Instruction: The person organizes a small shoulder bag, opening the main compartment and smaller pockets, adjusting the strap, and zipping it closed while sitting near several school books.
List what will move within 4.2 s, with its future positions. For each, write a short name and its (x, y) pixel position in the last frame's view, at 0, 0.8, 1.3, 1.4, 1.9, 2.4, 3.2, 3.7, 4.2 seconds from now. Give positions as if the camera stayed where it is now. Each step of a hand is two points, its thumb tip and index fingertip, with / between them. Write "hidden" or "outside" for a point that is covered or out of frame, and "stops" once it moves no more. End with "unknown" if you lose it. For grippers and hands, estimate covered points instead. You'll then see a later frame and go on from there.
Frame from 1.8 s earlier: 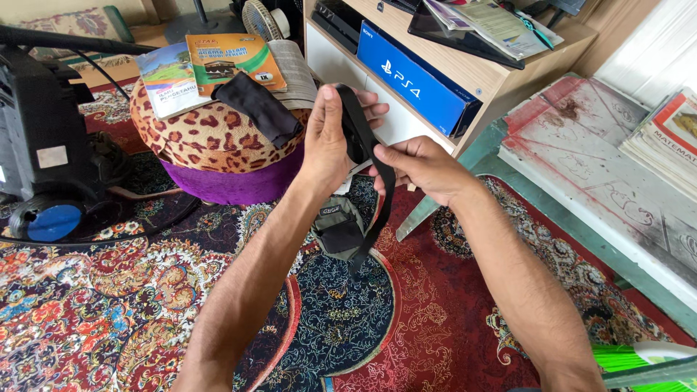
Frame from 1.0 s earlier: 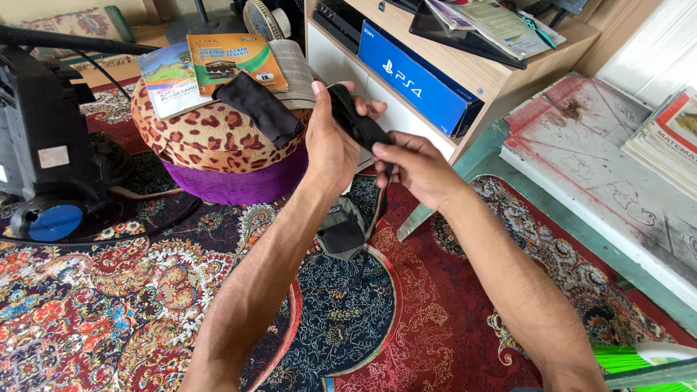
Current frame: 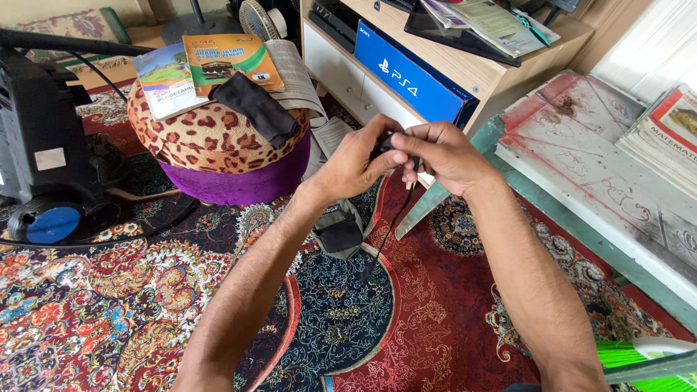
black shoulder strap: (387, 144) (351, 132) (352, 127) (353, 126) (380, 138) (381, 139) (351, 129) (381, 159) (391, 143)
left hand: (403, 156)/(398, 135) (315, 89)/(348, 105) (304, 91)/(341, 94) (307, 90)/(344, 92) (391, 141)/(385, 114) (370, 122)/(378, 128) (312, 97)/(349, 100) (342, 94)/(361, 73) (405, 154)/(393, 133)
right hand: (399, 143)/(395, 151) (368, 164)/(361, 176) (370, 154)/(364, 154) (374, 149)/(372, 153) (396, 144)/(395, 147) (396, 131)/(389, 136) (369, 149)/(366, 161) (392, 147)/(394, 155) (400, 128)/(396, 141)

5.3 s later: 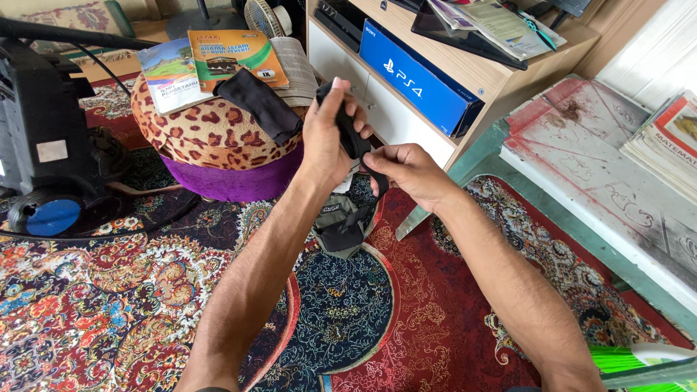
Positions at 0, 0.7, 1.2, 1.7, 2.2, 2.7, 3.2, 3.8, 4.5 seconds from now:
black shoulder strap: (348, 131) (377, 140) (385, 141) (376, 122) (351, 127) (350, 124) (382, 145) (377, 137) (365, 139)
left hand: (336, 83)/(348, 90) (379, 108)/(349, 55) (405, 159)/(403, 133) (361, 92)/(376, 85) (310, 85)/(350, 96) (301, 91)/(342, 97) (390, 168)/(392, 116) (363, 108)/(380, 110) (350, 122)/(368, 124)
right hand: (368, 158)/(364, 169) (393, 146)/(393, 148) (406, 141)/(402, 148) (397, 135)/(386, 149) (368, 155)/(359, 181) (366, 156)/(363, 154) (396, 150)/(393, 156) (400, 128)/(394, 134) (370, 139)/(361, 135)

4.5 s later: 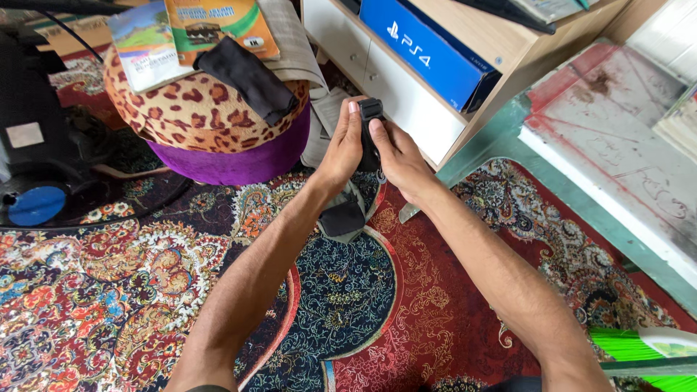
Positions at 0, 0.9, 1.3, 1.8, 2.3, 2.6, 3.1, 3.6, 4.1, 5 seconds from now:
black shoulder strap: (370, 125) (366, 150) (369, 137) (409, 132) (422, 127) (433, 123) (451, 107) (454, 102) (454, 107) (386, 156)
small olive-green and black shoulder bag: (342, 213) (345, 213) (343, 205) (359, 183) (384, 166) (423, 180) (414, 167) (417, 148) (416, 156) (373, 194)
left hand: (353, 106)/(373, 108) (327, 217)/(298, 208) (318, 205)/(321, 200) (321, 155)/(323, 154) (336, 138)/(333, 127) (389, 189)/(404, 162) (379, 214)/(397, 197) (403, 151)/(372, 132) (385, 147)/(385, 154) (355, 137)/(354, 144)
right hand: (376, 126)/(366, 121) (366, 142)/(364, 154) (365, 134)/(366, 148) (394, 151)/(398, 133) (414, 154)/(417, 133) (424, 145)/(427, 118) (441, 122)/(455, 100) (442, 113)/(459, 92) (444, 122)/(458, 102) (389, 152)/(387, 150)

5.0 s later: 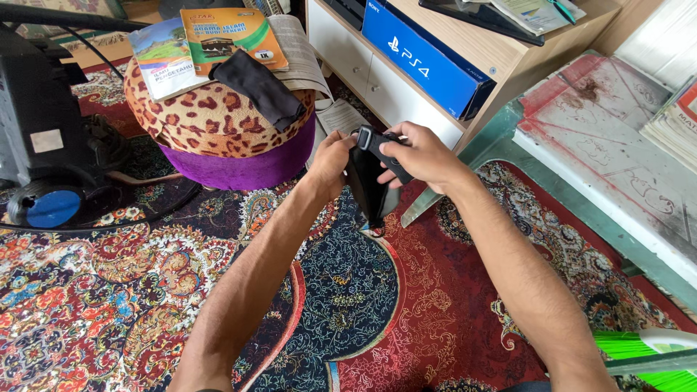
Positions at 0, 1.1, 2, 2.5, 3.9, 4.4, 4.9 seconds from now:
small olive-green and black shoulder bag: (370, 187) (369, 176) (385, 164) (412, 148) (374, 144) (372, 177) (385, 161)
left hand: (354, 134)/(353, 140) (343, 133)/(355, 139) (372, 111)/(378, 118) (377, 143)/(355, 83) (378, 139)/(360, 98) (394, 153)/(377, 131) (390, 148)/(369, 133)
right hand: (385, 145)/(383, 145) (381, 164)/(388, 136) (400, 152)/(398, 136) (442, 126)/(433, 116) (386, 141)/(384, 129) (390, 129)/(391, 126) (432, 115)/(432, 112)

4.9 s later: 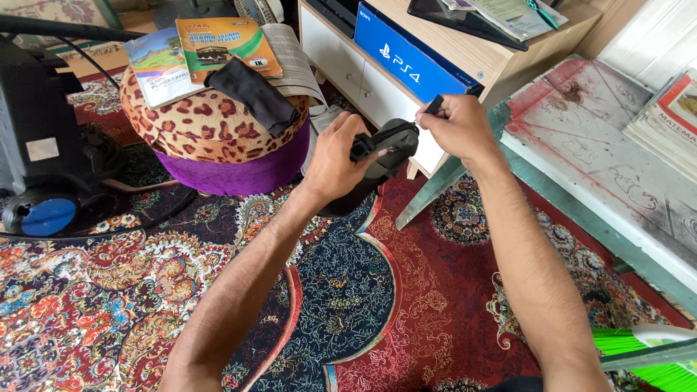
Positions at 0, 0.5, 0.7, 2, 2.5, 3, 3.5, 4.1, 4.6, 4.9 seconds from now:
small olive-green and black shoulder bag: (376, 163) (391, 172) (382, 191) (381, 169) (369, 193) (366, 179) (345, 180) (346, 188) (393, 155) (418, 128)
left hand: (380, 151)/(359, 136) (396, 162)/(373, 132) (395, 154)/(381, 138) (364, 155)/(343, 132) (375, 146)/(371, 135) (369, 144)/(362, 134) (354, 138)/(347, 131) (354, 127)/(339, 116) (358, 127)/(373, 128) (391, 127)/(391, 112)
right hand: (420, 118)/(420, 116) (397, 133)/(402, 127) (398, 137)/(402, 131) (391, 131)/(393, 126) (392, 127)/(396, 123) (404, 129)/(403, 127) (378, 142)/(384, 115) (373, 159)/(371, 163) (436, 120)/(422, 125) (478, 88)/(462, 91)

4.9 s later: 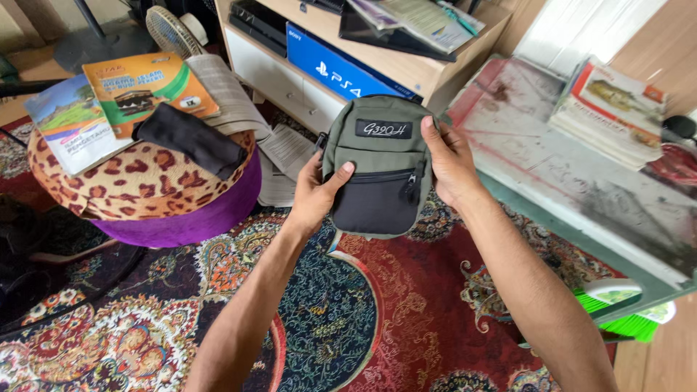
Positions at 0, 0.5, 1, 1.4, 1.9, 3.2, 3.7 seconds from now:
small olive-green and black shoulder bag: (378, 168) (464, 153) (661, 138) outside outside (687, 197) outside
left hand: (351, 169)/(348, 149) (425, 153)/(415, 145) (613, 123)/(583, 101) (692, 112)/(639, 89) (687, 135)/(655, 104) (652, 181)/(612, 148) (661, 159)/(632, 120)
right hand: (428, 120)/(413, 121) (487, 182)/(470, 165) (663, 177)/(641, 170) outside outside outside outside

